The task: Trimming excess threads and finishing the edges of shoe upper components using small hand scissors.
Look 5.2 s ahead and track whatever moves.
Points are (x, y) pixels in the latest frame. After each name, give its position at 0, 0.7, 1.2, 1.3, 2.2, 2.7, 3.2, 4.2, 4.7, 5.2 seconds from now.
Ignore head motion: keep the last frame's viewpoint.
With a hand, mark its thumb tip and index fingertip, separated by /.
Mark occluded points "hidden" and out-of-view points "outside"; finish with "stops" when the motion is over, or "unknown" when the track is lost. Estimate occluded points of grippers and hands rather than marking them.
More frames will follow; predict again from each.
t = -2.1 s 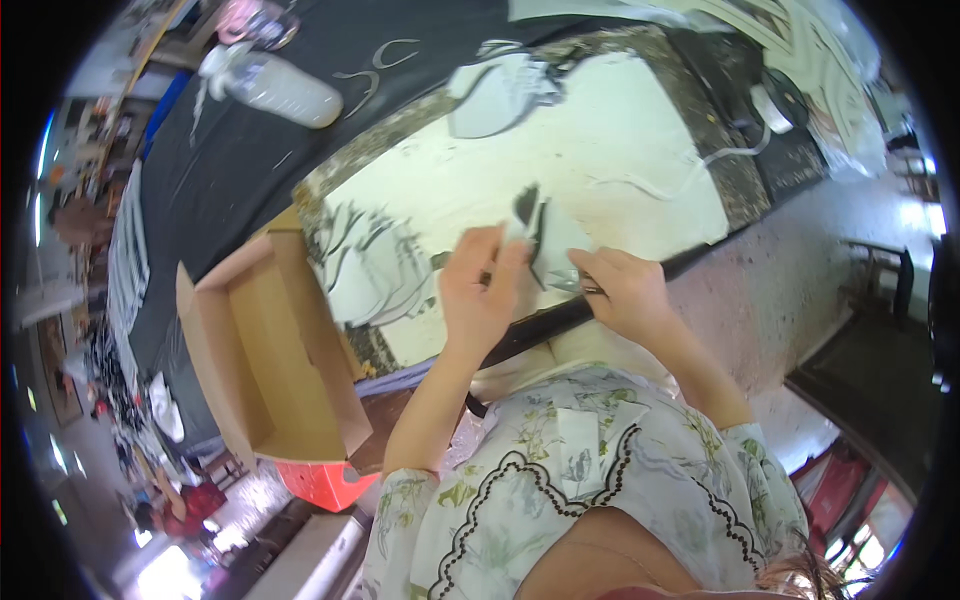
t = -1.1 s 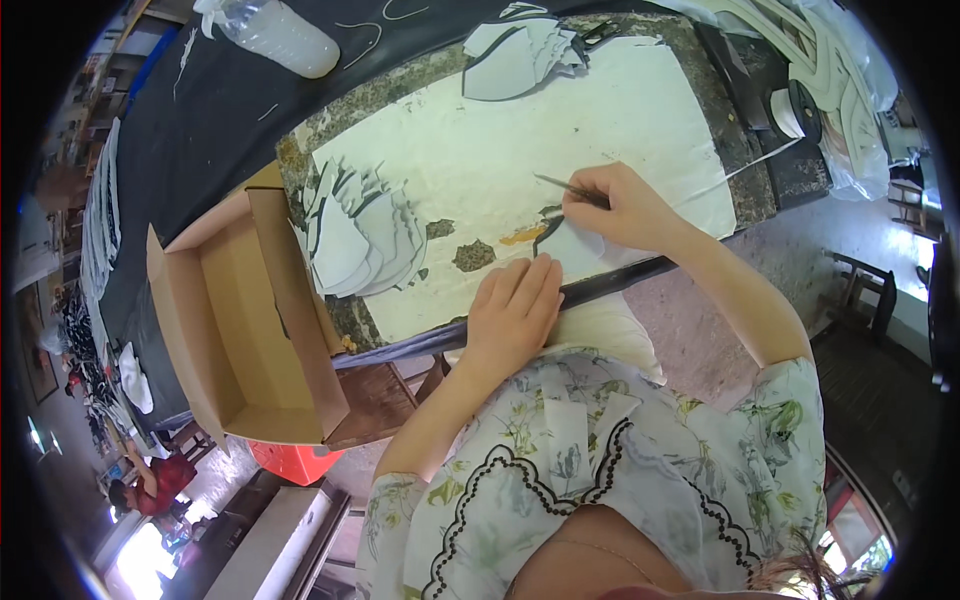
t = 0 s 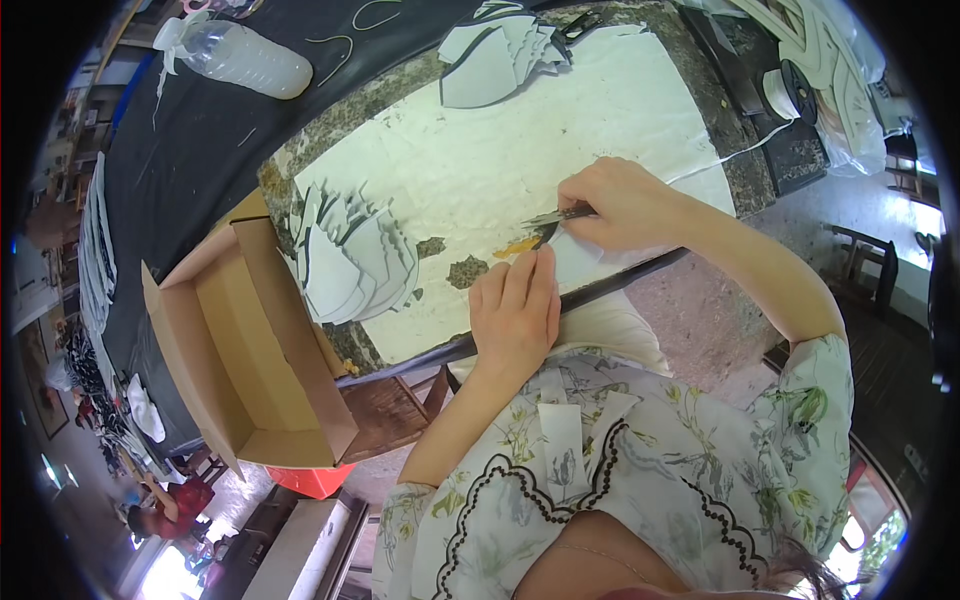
small black thread snips: (561, 214) (549, 216) (550, 204) (558, 200) (588, 150) (596, 189) (602, 174) (596, 228) (623, 145) (560, 220)
narrow white tape: (723, 159) (714, 157) (711, 153) (714, 149) (728, 136) (706, 141) (706, 141) (708, 154) (755, 147) (714, 181)
grey shoe upper piece: (574, 255) (581, 259) (582, 253) (582, 248) (589, 243) (586, 235) (588, 233) (426, 250) (330, 267) (330, 267)
grey shoe upper piece: hidden hidden hidden hidden hidden hidden hidden hidden (512, 169) (556, 267)
small stack of grey shoe upper pieces: (482, 72) (482, 72) (482, 72) (482, 72) (482, 72) (482, 72) (482, 72) (467, 70) (532, 130) (533, 149)
left hand: (551, 289)/(545, 249) (554, 287)/(557, 237) (556, 279)/(557, 224) (553, 275)/(559, 221) (564, 264)/(573, 231) (562, 265)/(566, 236) (557, 267)/(569, 223) (488, 62)/(450, 11) (527, 204)/(490, 161) (548, 309)/(546, 279)
right hand: (575, 224)/(579, 213) (572, 217)/(575, 206) (572, 211)/(579, 199) (573, 202)/(580, 189) (588, 169)/(595, 152) (590, 194)/(613, 192) (599, 180)/(619, 186) (604, 234)/(601, 225) (601, 159)/(591, 163) (553, 233)/(565, 241)

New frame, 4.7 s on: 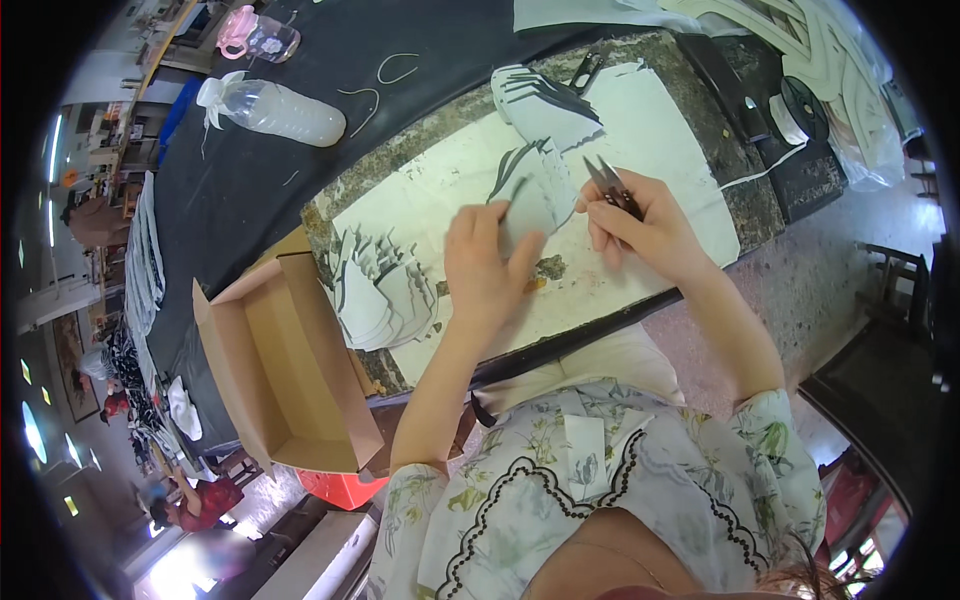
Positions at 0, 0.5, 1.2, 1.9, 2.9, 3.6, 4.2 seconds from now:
small black thread snips: (615, 190) (565, 262) (555, 273) (568, 265) (581, 242) (666, 174) (629, 248)
narrow white tape: (742, 180) (707, 218) (705, 218) (705, 215) (716, 199) (638, 225) (638, 225)
grey shoe upper piece: (523, 214) (564, 304) (564, 311) (575, 305) (585, 291) (579, 285) (581, 283)
left hand: (537, 246)/(503, 207) (559, 342)/(554, 315) (554, 333)/(544, 305) (544, 329)/(548, 288) (557, 317)/(573, 266) (552, 314)/(567, 276) (562, 330)/(571, 296)
right hand: (594, 206)/(587, 209) (558, 274)/(571, 280) (557, 288)/(570, 296) (576, 274)/(588, 269) (593, 249)/(606, 244) (664, 191)/(674, 182) (623, 252)/(642, 248)

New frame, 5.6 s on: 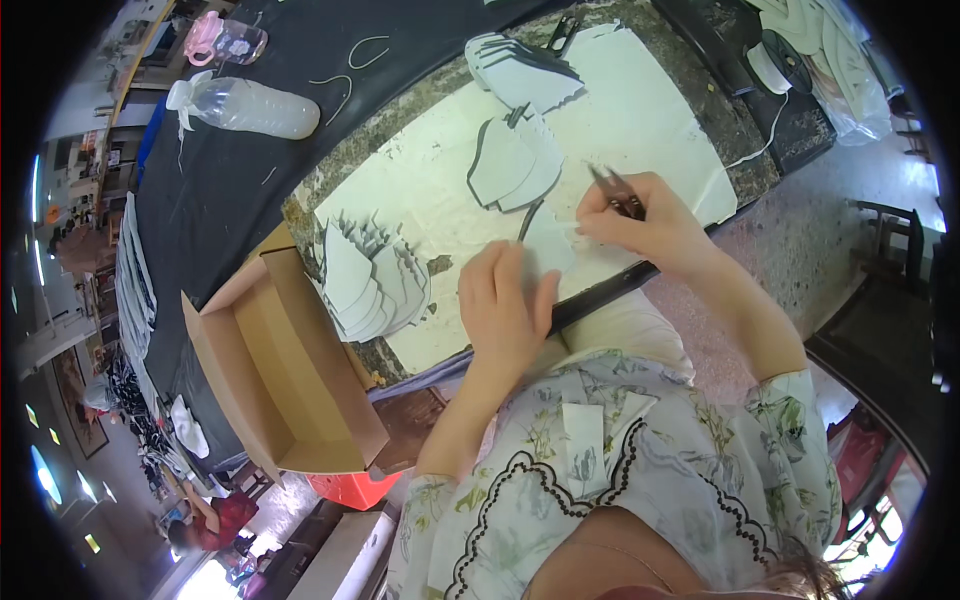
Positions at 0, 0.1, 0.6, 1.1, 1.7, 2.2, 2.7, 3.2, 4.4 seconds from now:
small black thread snips: (617, 192) (595, 202) (528, 236) (538, 221) (531, 231) (542, 199) (545, 189) (609, 118) (564, 200)
narrow white tape: (749, 156) (743, 158) (688, 178) (725, 173) (734, 171) (732, 143) (723, 128) (605, 169) (697, 146)
grey shoe upper piece: (547, 243) (544, 246) (557, 281) (554, 264) (564, 265) (564, 254) (565, 244) (563, 250) (348, 267)
left hand: (549, 280)/(516, 239) (554, 299)/(543, 277) (558, 310)/(540, 282) (544, 299)/(525, 269) (540, 293)/(535, 248) (541, 294)/(538, 237) (545, 289)/(548, 254) (539, 287)/(548, 249) (340, 306)/(311, 287)
right hand: (587, 223)/(586, 228) (571, 226)/(577, 233) (534, 256)/(543, 250) (551, 232)/(561, 228) (553, 231)/(561, 221) (554, 210)/(561, 199) (565, 195)/(570, 186) (599, 135)/(616, 117) (583, 209)/(575, 191)

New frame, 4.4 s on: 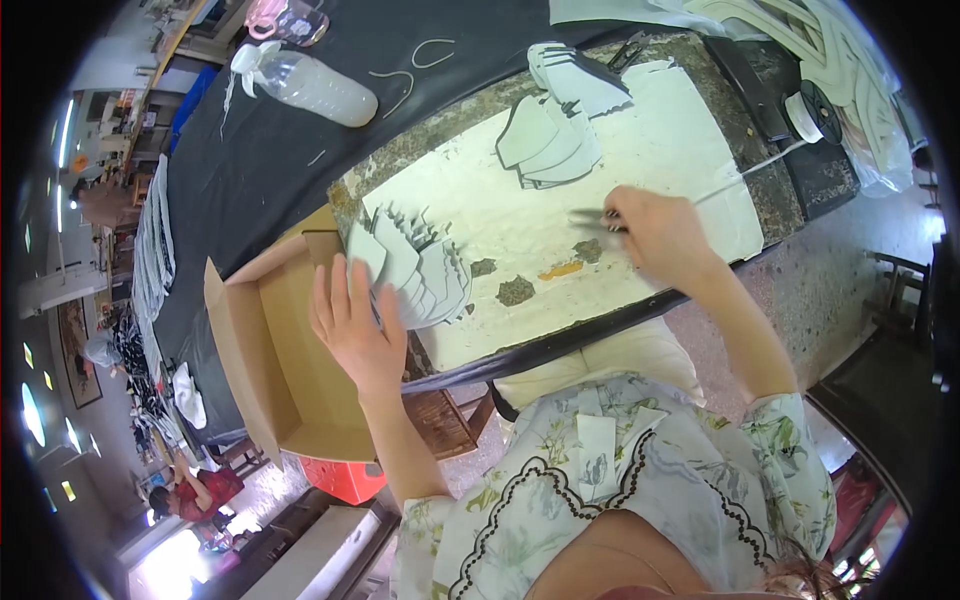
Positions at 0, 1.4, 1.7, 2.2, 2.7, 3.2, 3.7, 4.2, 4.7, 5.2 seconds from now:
small black thread snips: (603, 220) (618, 219) (605, 254) (613, 256) (597, 247) (603, 238) (616, 222) (618, 217) (618, 217) (648, 239)
narrow white tape: (730, 183) (752, 207) (754, 208) (758, 215) (759, 210) (764, 213) (766, 210) (764, 210) (765, 211) (768, 219)
grey shoe upper piece: (525, 133) (605, 279) (603, 288) (609, 294) (612, 287) (616, 281) (621, 274) (622, 272) stops
left hand: (379, 293)/(354, 270) (588, 323)/(591, 291) (585, 322)/(589, 293) (593, 322)/(589, 290) (589, 309)/(586, 269) (589, 313)/(596, 264) (596, 304)/(608, 247) (600, 298)/(614, 239) (603, 286)/(626, 233) (602, 289)/(612, 246)
right hand: (620, 231)/(615, 213) (602, 239)/(611, 247) (599, 269)/(618, 282) (604, 266)/(622, 274) (615, 254)/(619, 246) (616, 247)/(622, 236) (624, 233)/(635, 226) (635, 231)/(643, 224) (636, 223)/(642, 210) (647, 247)/(667, 241)

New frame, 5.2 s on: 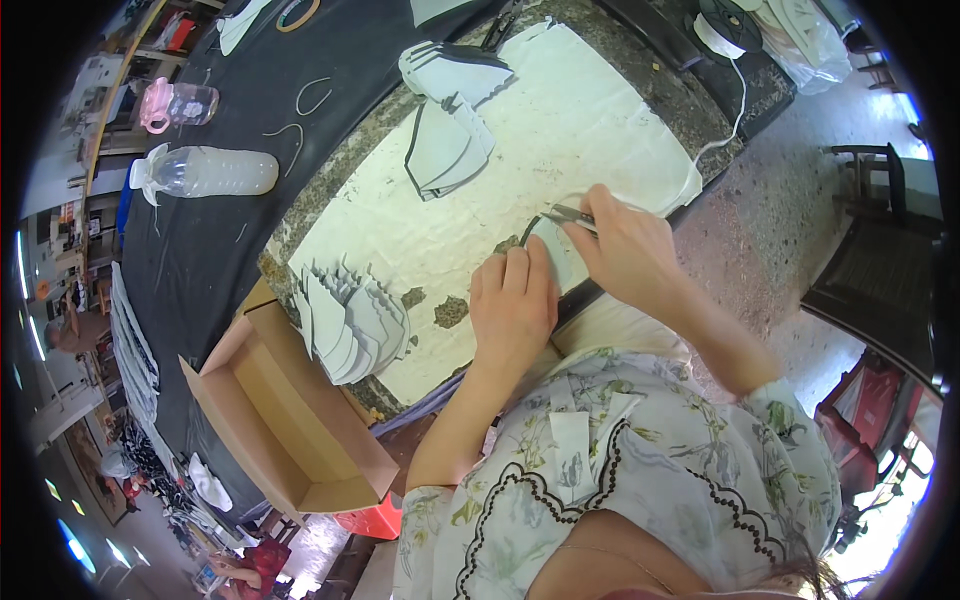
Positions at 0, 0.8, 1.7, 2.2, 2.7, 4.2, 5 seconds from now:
small black thread snips: (573, 217) (569, 216) (573, 167) (513, 242) (526, 228) (515, 231) (533, 194)
narrow white tape: (698, 156) (707, 145) (691, 158) (679, 167) (673, 155) (669, 146) (673, 124)
grey shoe upper piece: (559, 253) (322, 320) (317, 332) stops
grey shoe upper piece: (438, 148) (438, 148) (513, 246) (541, 279) (539, 265) (544, 269) (550, 255)
left hand: (542, 282)/(537, 237) (344, 334)/(312, 318) (526, 291)/(524, 263) (541, 307)/(528, 281) (524, 300)/(507, 270) (518, 302)/(512, 256) (520, 290)/(522, 230)
right hand: (574, 226)/(594, 212) (576, 230)/(570, 216) (551, 200)/(557, 205) (527, 254)/(533, 253) (538, 245)/(552, 239) (530, 236)/(542, 224) (545, 206)/(566, 204)

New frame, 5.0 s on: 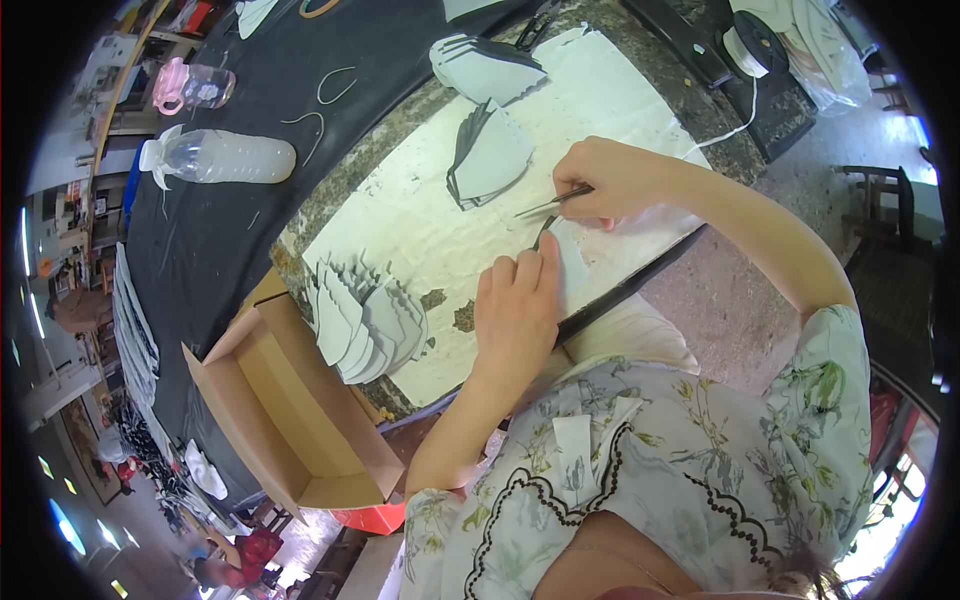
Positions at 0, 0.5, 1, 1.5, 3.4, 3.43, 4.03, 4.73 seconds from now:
small black thread snips: (557, 199) (557, 193) (592, 212) (620, 165) (617, 283) (623, 284) (603, 306) (559, 226)
narrow white tape: (703, 144) (706, 144) (702, 155) (702, 155) (704, 195) (701, 197) (675, 225) (669, 191)
grey shoe upper piece: (570, 261) (573, 264) (576, 262) (567, 247) (338, 321) stops
grey shoe upper piece: (492, 157) (492, 157) (492, 157) (492, 157) (492, 157) (492, 157) (492, 157) (558, 283)
left hand: (537, 293)/(544, 234) (537, 283)/(552, 220) (536, 282)/(552, 220) (553, 303)/(553, 250) (563, 319)/(560, 286) (552, 315)/(545, 282) (548, 332)/(544, 325) (569, 330)/(557, 295)
right hand: (568, 211)/(588, 212) (578, 188)/(589, 181) (595, 222)/(619, 215) (600, 192)/(618, 161) (598, 297)/(594, 288) (599, 299)/(596, 291) (577, 300)/(562, 285) (545, 258)/(558, 261)

